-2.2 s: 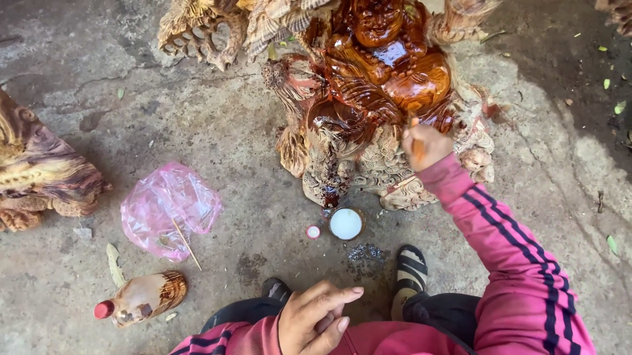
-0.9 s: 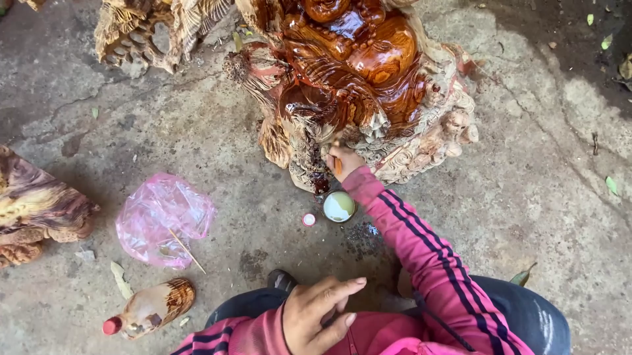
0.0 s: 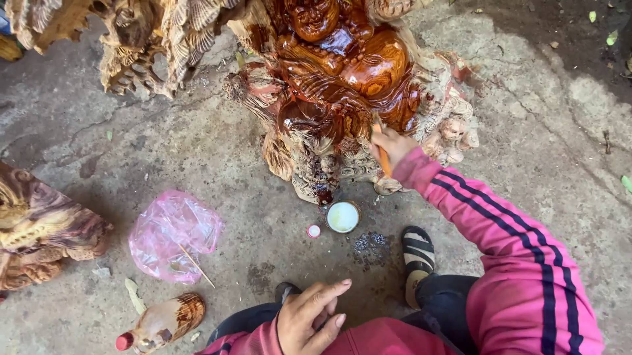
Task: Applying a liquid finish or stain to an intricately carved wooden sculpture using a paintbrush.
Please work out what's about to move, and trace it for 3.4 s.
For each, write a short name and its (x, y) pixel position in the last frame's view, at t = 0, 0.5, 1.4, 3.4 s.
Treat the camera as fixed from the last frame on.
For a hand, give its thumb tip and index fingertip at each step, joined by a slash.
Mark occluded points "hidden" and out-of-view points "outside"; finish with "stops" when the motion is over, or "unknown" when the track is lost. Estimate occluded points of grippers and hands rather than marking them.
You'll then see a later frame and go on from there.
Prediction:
orange-handled paintbrush: (380, 144) (388, 147) (406, 138) (373, 176)
left hand: (342, 317)/(348, 285) (351, 311)/(361, 283) (351, 306)/(361, 281) (348, 307)/(358, 281)
right hand: (367, 148)/(373, 148) (380, 154)/(385, 160) (399, 144)/(393, 139) (368, 176)/(371, 166)

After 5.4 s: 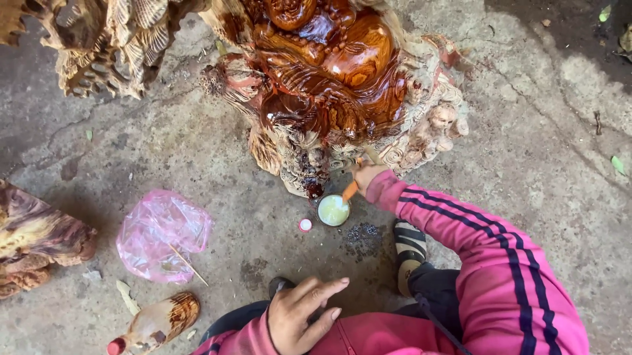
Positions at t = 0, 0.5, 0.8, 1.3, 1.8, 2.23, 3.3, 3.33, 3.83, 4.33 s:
orange-handled paintbrush: (359, 174) (385, 162) (381, 167) (339, 208) (331, 209) (333, 204) (364, 42) (365, 33) outside (349, 24)
left hand: (336, 310)/(345, 280) (328, 312)/(335, 283) (339, 312)/(347, 283) (358, 342)/(373, 320) (355, 336)/(367, 312) (353, 333)/(366, 308) (358, 306)/(370, 283) (358, 305)/(370, 281) (355, 281)/(371, 269) (354, 281)/(373, 269)
right hand: (356, 187)/(346, 167) (378, 154)/(383, 162) (377, 166)/(378, 156) (336, 207)/(332, 206) (322, 207)/(323, 210) (322, 201)/(321, 201) (363, 47)/(368, 40) (358, 39)/(368, 32) outside (351, 42)/(355, 37)

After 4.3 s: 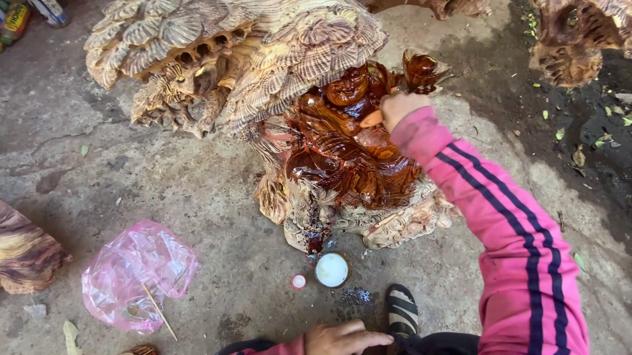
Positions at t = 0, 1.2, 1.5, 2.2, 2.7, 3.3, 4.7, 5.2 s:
orange-handled paintbrush: (385, 108) (376, 91) (463, 99) (465, 112) (396, 120) (453, 116) (427, 113) (441, 107)
left hand: (367, 348)/(389, 337) (356, 351)/(369, 325) (353, 349)/(364, 321) (335, 325)/(339, 303) (329, 313)/(334, 290) (322, 309)/(326, 287) stops
right hand: (385, 123)/(387, 119) (376, 115)/(372, 85) (460, 82)/(449, 85) (465, 110)/(451, 107) (388, 127)/(379, 114) (444, 109)/(442, 110) (429, 103)/(421, 103) (439, 98)/(431, 97)

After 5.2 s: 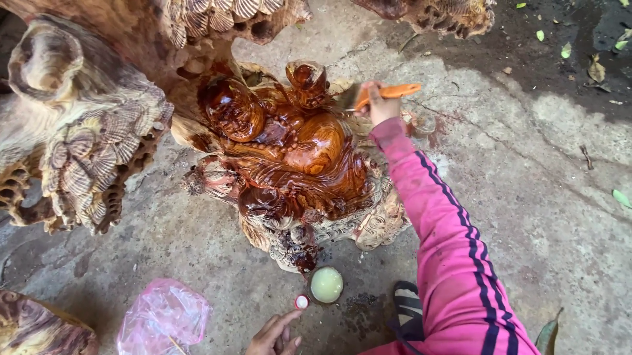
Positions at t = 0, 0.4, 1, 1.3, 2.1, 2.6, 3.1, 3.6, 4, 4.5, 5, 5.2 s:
orange-handled paintbrush: (371, 96) (378, 106) (385, 108) (392, 108) (389, 137) (374, 207) (377, 193) (379, 199) (374, 194) (391, 191) (385, 207) (381, 212)
left hand: (301, 337)/(303, 312) (302, 337)/(303, 310) (301, 338)/(302, 310) (302, 337)/(303, 309) (299, 335)/(299, 308) outside/(295, 339) outside outside outside/(291, 352) outside/(299, 343) outside/(301, 347) outside/(303, 346)
right hand: (364, 89)/(358, 89) (366, 105)/(358, 111) (376, 102)/(370, 107) (386, 102)/(381, 107) (381, 137)/(369, 132) (378, 210)/(372, 206) (373, 196)/(372, 194) (372, 194)/(374, 192) (367, 191)/(369, 202) (378, 191)/(380, 195) (380, 209)/(381, 214) (372, 213)/(378, 211)

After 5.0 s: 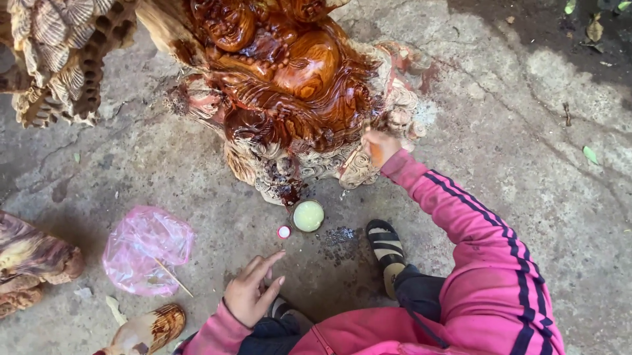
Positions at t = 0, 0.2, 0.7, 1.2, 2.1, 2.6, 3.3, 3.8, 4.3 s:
orange-handled paintbrush: (372, 141) (368, 144) (356, 152) (316, 210) (306, 207) (392, 124) (393, 88) (413, 63) (406, 58)
left hand: (281, 280)/(282, 254) (282, 280)/(284, 253) (286, 279)/(288, 253) (290, 286)/(296, 260) unknown
right hand: (367, 143)/(368, 148) (360, 145)/(365, 142) (346, 153)/(356, 161) (311, 214)/(306, 210) (299, 213)/(299, 210) (384, 113)/(379, 114) (383, 84)/(379, 92) (413, 52)/(406, 58) (408, 49)/(398, 53)

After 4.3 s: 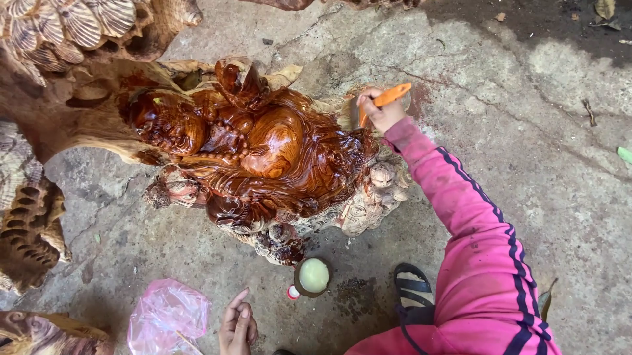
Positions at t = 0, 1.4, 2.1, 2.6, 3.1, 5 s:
orange-handled paintbrush: (371, 105) (314, 102) (376, 94) (382, 104) (382, 145) (387, 129)
left hand: (246, 309)/(244, 291) (257, 318)/(252, 296) (255, 321)/(250, 299) (253, 319)/(249, 297) (260, 319)/(259, 297) (244, 330)/(241, 307)
right hand: (372, 95)/(362, 101) (305, 98)/(302, 86) (369, 84)/(367, 91) (371, 104)/(370, 110) (373, 143)/(370, 151) (378, 124)/(375, 131)

